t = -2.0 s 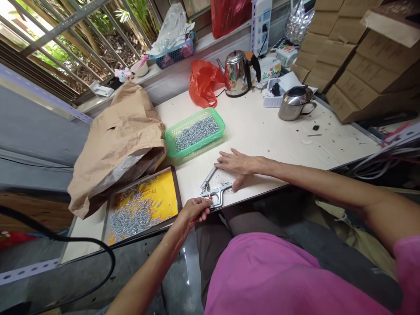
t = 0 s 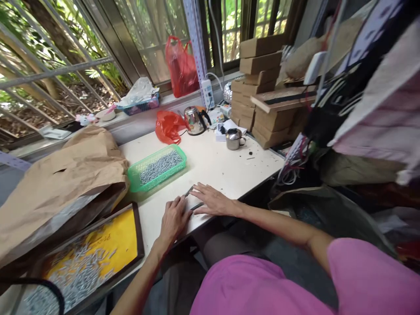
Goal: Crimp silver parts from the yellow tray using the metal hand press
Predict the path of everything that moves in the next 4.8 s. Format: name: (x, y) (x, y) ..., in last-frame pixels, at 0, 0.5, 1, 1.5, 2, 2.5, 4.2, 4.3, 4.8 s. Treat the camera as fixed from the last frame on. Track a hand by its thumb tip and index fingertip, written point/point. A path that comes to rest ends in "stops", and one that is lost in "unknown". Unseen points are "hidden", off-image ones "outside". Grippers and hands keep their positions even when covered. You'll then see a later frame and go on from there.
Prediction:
metal hand press pliers: (188, 202) (183, 206) (180, 210) (181, 222) (180, 224) stops
left hand: (190, 210)/(187, 197) (194, 218)/(188, 205) (177, 222)/(169, 208) (169, 237)/(171, 240) (175, 239)/(173, 240) (128, 192)/(133, 195) unknown
right hand: (195, 213)/(191, 193) (203, 201)/(202, 193) (205, 195)/(204, 191) (197, 211)/(193, 209) (192, 218)/(192, 218) (192, 218)/(191, 219) (100, 258)/(99, 264) (102, 256)/(102, 260) (152, 220)/(154, 223)

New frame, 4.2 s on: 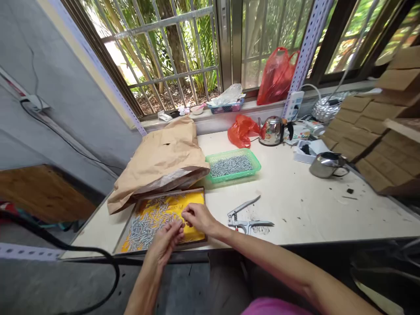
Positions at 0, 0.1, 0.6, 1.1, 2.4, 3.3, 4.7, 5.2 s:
metal hand press pliers: (245, 220) (245, 220) (245, 221) (245, 217) (244, 221) (244, 221) (257, 212) (256, 210)
small silver part: hidden hidden (238, 213) (238, 222) (242, 228) (242, 230) hidden hidden
right hand: (184, 213)/(182, 217) (184, 212)/(183, 215) (236, 206)/(234, 209) (254, 214)/(248, 209) (264, 219)/(258, 221) (254, 194)/(256, 198) (265, 220)/(260, 207) (262, 217)/(260, 207)

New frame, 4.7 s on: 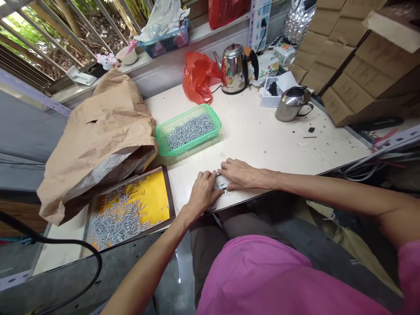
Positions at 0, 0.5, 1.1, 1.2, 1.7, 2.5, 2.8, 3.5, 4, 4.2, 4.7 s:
metal hand press pliers: (220, 181) (219, 180) (201, 198) (204, 191) (202, 198) (207, 191) (208, 191) (208, 192) (210, 190) (218, 185) (219, 180)
left hand: (222, 190)/(219, 176) (221, 187)/(218, 177) (234, 214)/(233, 202) (211, 220)/(213, 212) (167, 213)/(168, 219) (203, 199)/(202, 205) (205, 200)/(202, 208) (209, 204)/(204, 211) (210, 197)/(206, 190) (219, 192)/(217, 175) (219, 184)/(217, 180)
right hand: (228, 188)/(223, 176) (224, 185)/(222, 175) (204, 187)/(204, 188) (203, 202)/(205, 203) (182, 161)/(182, 162) (227, 191)/(228, 192) (227, 189)/(228, 192) (226, 195)/(214, 169) (226, 191)/(223, 178) (230, 193)/(222, 177) (224, 180)/(222, 177)

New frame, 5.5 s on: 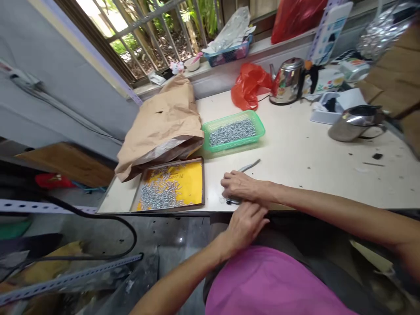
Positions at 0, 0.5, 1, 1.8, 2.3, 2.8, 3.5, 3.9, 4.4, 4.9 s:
metal hand press pliers: (238, 187) (237, 184) (237, 184) (240, 183) (239, 185) (239, 185) (249, 178) (237, 177) (236, 185) (236, 187)
left hand: (266, 220)/(268, 211) (177, 190)/(179, 195) (177, 183)/(178, 188) (232, 190)/(227, 195) (235, 195)/(230, 202) (231, 194)/(226, 203) (251, 181)/(247, 180) (251, 189)/(254, 182) (258, 222)/(261, 218) (173, 185)/(176, 187)
right hand: (229, 196)/(230, 197) (221, 166)/(219, 168) (243, 158)/(240, 155) (257, 189)/(255, 191) (254, 195)/(245, 169) (252, 193)/(252, 177) (250, 180)/(253, 179) (253, 172)/(254, 171) (227, 195)/(232, 196) (228, 134)/(226, 128)

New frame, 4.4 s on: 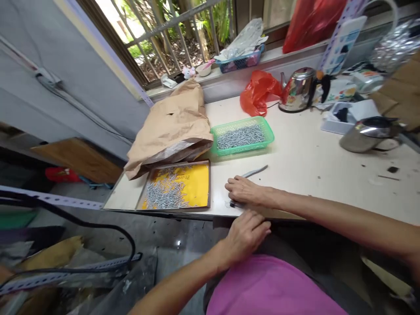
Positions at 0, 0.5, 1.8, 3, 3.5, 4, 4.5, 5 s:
metal hand press pliers: (243, 189) (243, 192) (245, 189) (245, 190) (258, 187) (258, 184) (243, 195) (244, 191)
left hand: (266, 229)/(268, 224) (179, 186)/(182, 188) (239, 196)/(236, 200) (239, 198)/(234, 208) (258, 195)/(257, 182) (257, 191)/(260, 184) (278, 223)/(279, 209) (180, 184)/(182, 183)
right hand: (233, 199)/(238, 201) (237, 138)/(236, 132) (260, 193)/(261, 195) (261, 195)/(260, 181) (267, 195)/(263, 182) (265, 191)/(265, 184) (240, 191)/(240, 192) (225, 162)/(221, 163)

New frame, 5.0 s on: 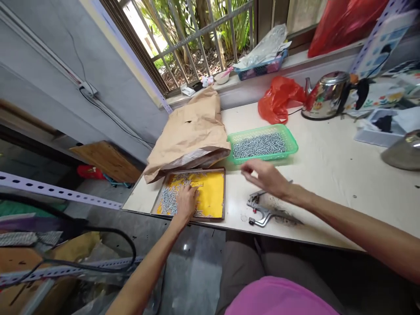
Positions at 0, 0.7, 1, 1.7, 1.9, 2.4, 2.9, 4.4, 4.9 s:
left hand: (196, 190)/(198, 188) (233, 192)/(230, 194) (258, 205)/(250, 209) (262, 210)/(253, 214) (263, 211)/(253, 215) (262, 210)/(253, 216) (269, 215)/(268, 199) (295, 225)/(293, 211) (211, 205)/(214, 204)
right hand: (245, 171)/(241, 172) (269, 156)/(270, 158) (277, 212)/(277, 207) (278, 211)/(275, 197) (281, 215)/(271, 182) (281, 210)/(273, 189) (281, 211)/(269, 193) (272, 185)/(270, 183) (243, 203)/(242, 206)

